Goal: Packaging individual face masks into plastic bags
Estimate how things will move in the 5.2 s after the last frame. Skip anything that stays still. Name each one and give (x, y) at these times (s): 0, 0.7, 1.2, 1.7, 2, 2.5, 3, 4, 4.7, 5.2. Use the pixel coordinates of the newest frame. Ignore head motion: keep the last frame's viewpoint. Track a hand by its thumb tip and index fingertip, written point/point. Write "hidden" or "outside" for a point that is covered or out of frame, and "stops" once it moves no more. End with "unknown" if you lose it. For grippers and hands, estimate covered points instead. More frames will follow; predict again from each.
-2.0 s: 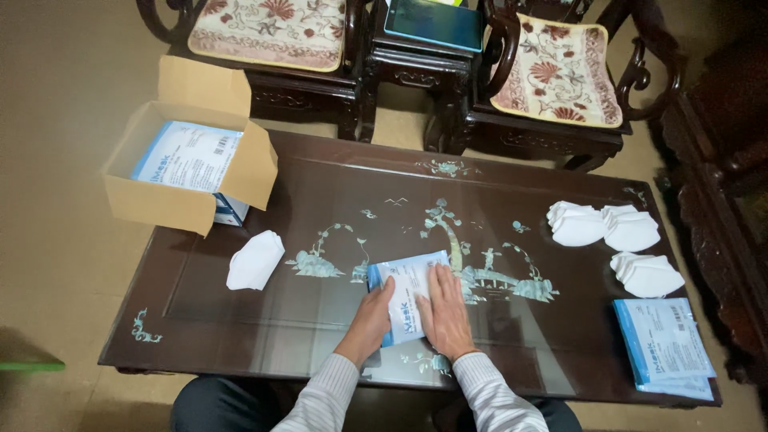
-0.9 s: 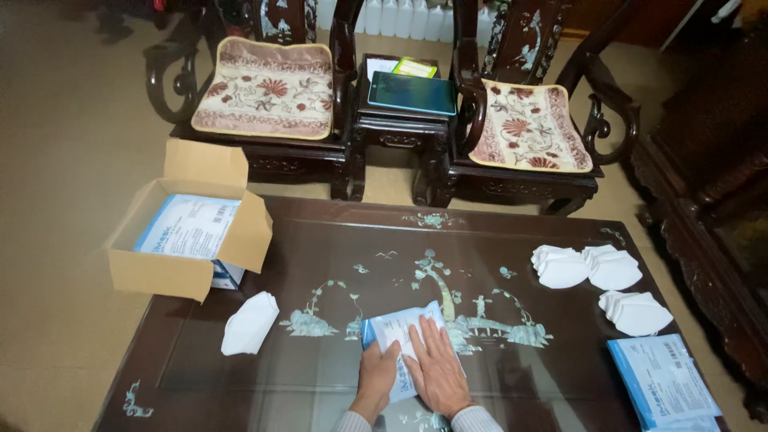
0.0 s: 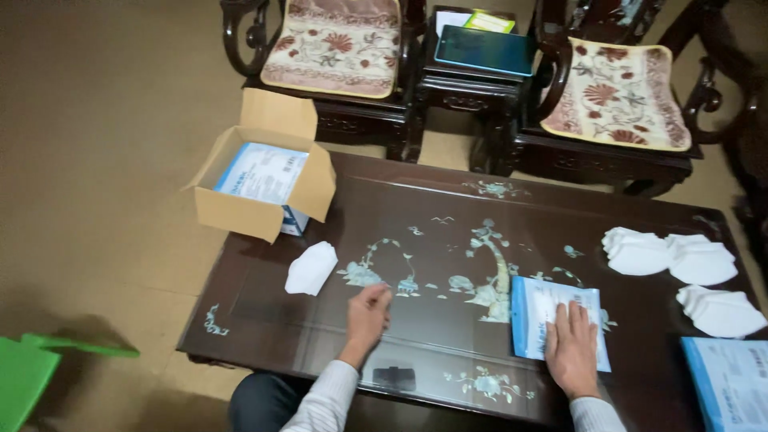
blue and white plastic mask bag: (558, 323) (557, 325) (557, 325) (557, 325) (557, 325) (557, 325) (557, 325) (557, 324) (490, 317) (456, 317)
white folded face mask: (311, 268) (311, 267) (316, 265) (440, 300) (438, 295) (438, 294) (435, 323) (434, 312) (450, 325) (429, 316)
left hand: (385, 294)/(385, 288) (308, 282)/(283, 268) (305, 276)/(299, 277) (417, 306)/(420, 302) (418, 297)/(424, 303) (432, 308)/(431, 309) (419, 307)/(426, 303) (434, 303)/(429, 302) (446, 319)/(447, 329) (424, 286)/(442, 300)
right hand: (548, 326)/(560, 304) (548, 326)/(560, 304) (546, 327)/(559, 305) (533, 322)/(551, 303) (444, 307)/(440, 315) (438, 309)/(438, 310) (448, 315)/(445, 307) (514, 325)/(537, 314) (470, 325)/(473, 325) (457, 318)/(474, 293)

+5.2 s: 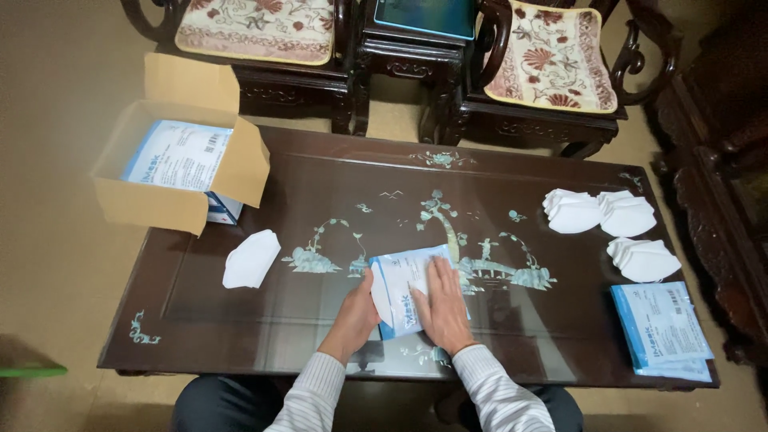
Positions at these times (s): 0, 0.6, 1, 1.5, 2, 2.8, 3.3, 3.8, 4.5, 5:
blue and white plastic mask bag: (412, 290) (418, 286) (418, 286) (419, 288) (420, 288) (514, 285) stops
white folded face mask: (251, 259) (251, 259) (251, 259) (251, 259) (251, 259) (251, 259) (257, 254) (259, 253) (397, 268) (388, 270)
left hand: (376, 264)/(397, 276) (419, 286)/(412, 289) (411, 284)/(409, 286) (403, 286)/(405, 283) (396, 282)/(380, 289) (363, 278)/(364, 274) (257, 273)/(232, 257) (257, 271)/(240, 259) (381, 279)/(383, 272) (386, 276)/(386, 280)
right hand: (413, 291)/(428, 264) (414, 295)/(423, 264) (412, 295)/(419, 266) (412, 299)/(417, 266) (407, 298)/(416, 265) (504, 287)/(514, 265) (505, 286)/(515, 265) (506, 285)/(515, 266) (462, 273)/(467, 258) (394, 279)/(393, 282)

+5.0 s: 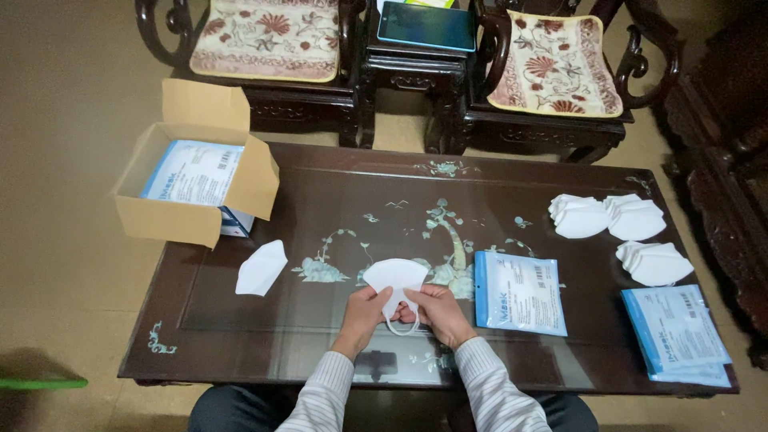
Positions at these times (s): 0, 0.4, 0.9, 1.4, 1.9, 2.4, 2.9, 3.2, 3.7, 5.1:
blue and white plastic mask bag: (520, 293) (520, 293) (520, 293) (520, 293) (522, 292) (487, 291) (429, 296) (421, 297) (428, 294) (428, 295)
white folded face mask: (396, 281) (398, 276) (398, 307) (395, 289) (399, 292) (418, 303) (395, 300) (391, 301) hidden hidden
left hand: (394, 286)/(394, 291) (394, 294)/(400, 294) (390, 297)/(394, 293) (391, 286)/(394, 283) (395, 290)/(397, 285) (410, 298)/(416, 294) (397, 295)/(402, 301) (386, 278)/(403, 280) (420, 291)/(417, 291) (401, 289)/(388, 297)
right hand: (401, 290)/(401, 292) (404, 295)/(400, 299) (411, 297)/(407, 291) (429, 284)/(433, 278) (481, 292)/(503, 281) (477, 300)/(478, 298) (411, 310)/(416, 303) (427, 295)/(442, 264) (428, 299)/(439, 268) (415, 304)/(426, 271)

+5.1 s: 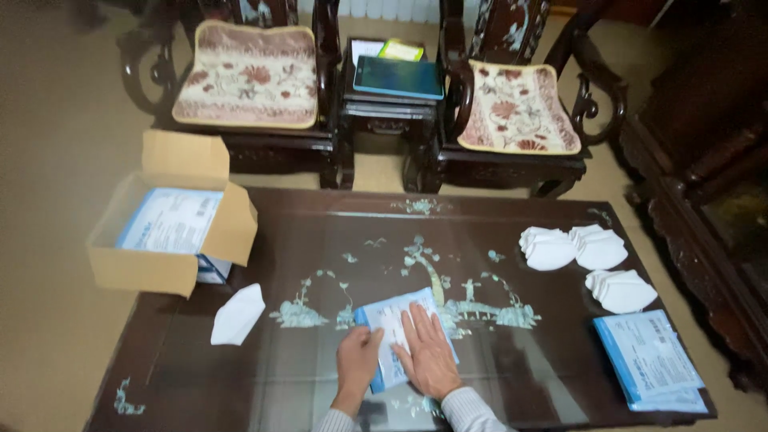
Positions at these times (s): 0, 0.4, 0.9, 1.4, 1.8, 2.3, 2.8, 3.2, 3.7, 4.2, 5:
blue and white plastic mask bag: (404, 337) (434, 332) (494, 329) stops
white folded face mask: (238, 316) (238, 316) (238, 316) (239, 315) (242, 313) (270, 311) (379, 321) (374, 319) (376, 334) (373, 334) (381, 340)
left hand: (379, 332)/(366, 341) (355, 334)/(355, 326) (359, 334)/(360, 327) (231, 334)/(218, 327) (244, 332)/(213, 321) (265, 327)/(264, 328) (364, 332)/(367, 324) (369, 331)/(368, 331) (369, 337)/(370, 332) (372, 325)/(374, 324) (382, 329)/(383, 329)
right hand: (393, 347)/(402, 311) (421, 337)/(430, 308) (485, 329)/(495, 306) (484, 330)/(494, 307) (484, 330)/(494, 306) (482, 330)/(494, 307) (400, 329)/(398, 318) (386, 330)/(385, 331) (390, 336)/(386, 334) (390, 330)/(394, 325) (464, 331)/(470, 333)

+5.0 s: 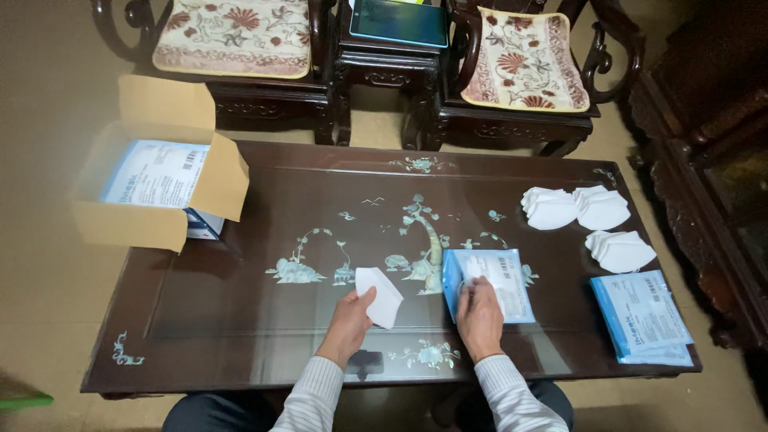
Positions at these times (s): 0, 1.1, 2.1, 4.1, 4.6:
blue and white plastic mask bag: (488, 286) (410, 297) (408, 294) (179, 183) (149, 164)
left hand: (380, 286)/(380, 286) (395, 281)/(411, 279) (403, 291)/(406, 285) (183, 193)/(177, 169) (216, 181)/(209, 167)
right hand: (462, 289)/(467, 291) (417, 297)/(428, 266) (416, 298)/(424, 267) unknown

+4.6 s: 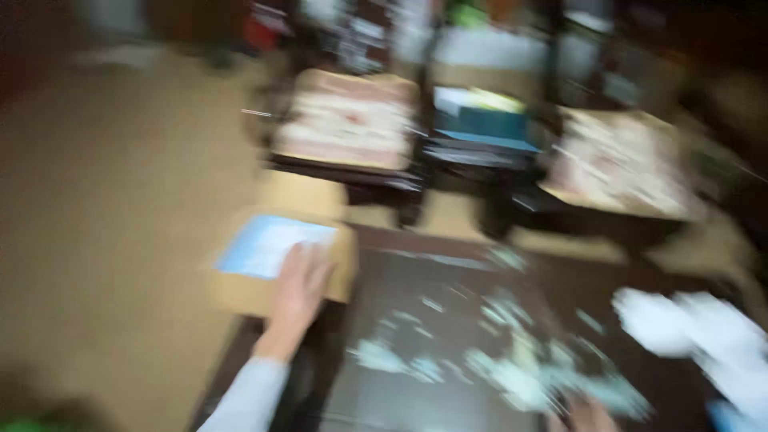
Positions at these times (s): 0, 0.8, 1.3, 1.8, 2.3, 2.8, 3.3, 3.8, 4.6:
stack of white face masks: hidden (753, 406) (696, 409) (663, 430) (458, 396) (327, 348) (324, 357) stops
white folded face mask: hidden hidden hidden hidden hidden hidden (320, 348) (484, 413) (474, 391)
left hand: (330, 275)/(326, 261) (421, 376)/(411, 357) (422, 383)/(412, 359) (431, 386)/(415, 360) (446, 399)/(439, 387) (323, 356)/(293, 346) (320, 361)/(317, 355) (467, 402)/(462, 388) (471, 413)/(468, 408)
right hand: (515, 381)/(526, 359) (758, 415)/(754, 387) (694, 403)/(698, 378) (653, 424)/(673, 419) (482, 407)/(482, 395) outside/(577, 421) outside/(578, 422) (488, 422)/(482, 416) (485, 417)/(483, 414)

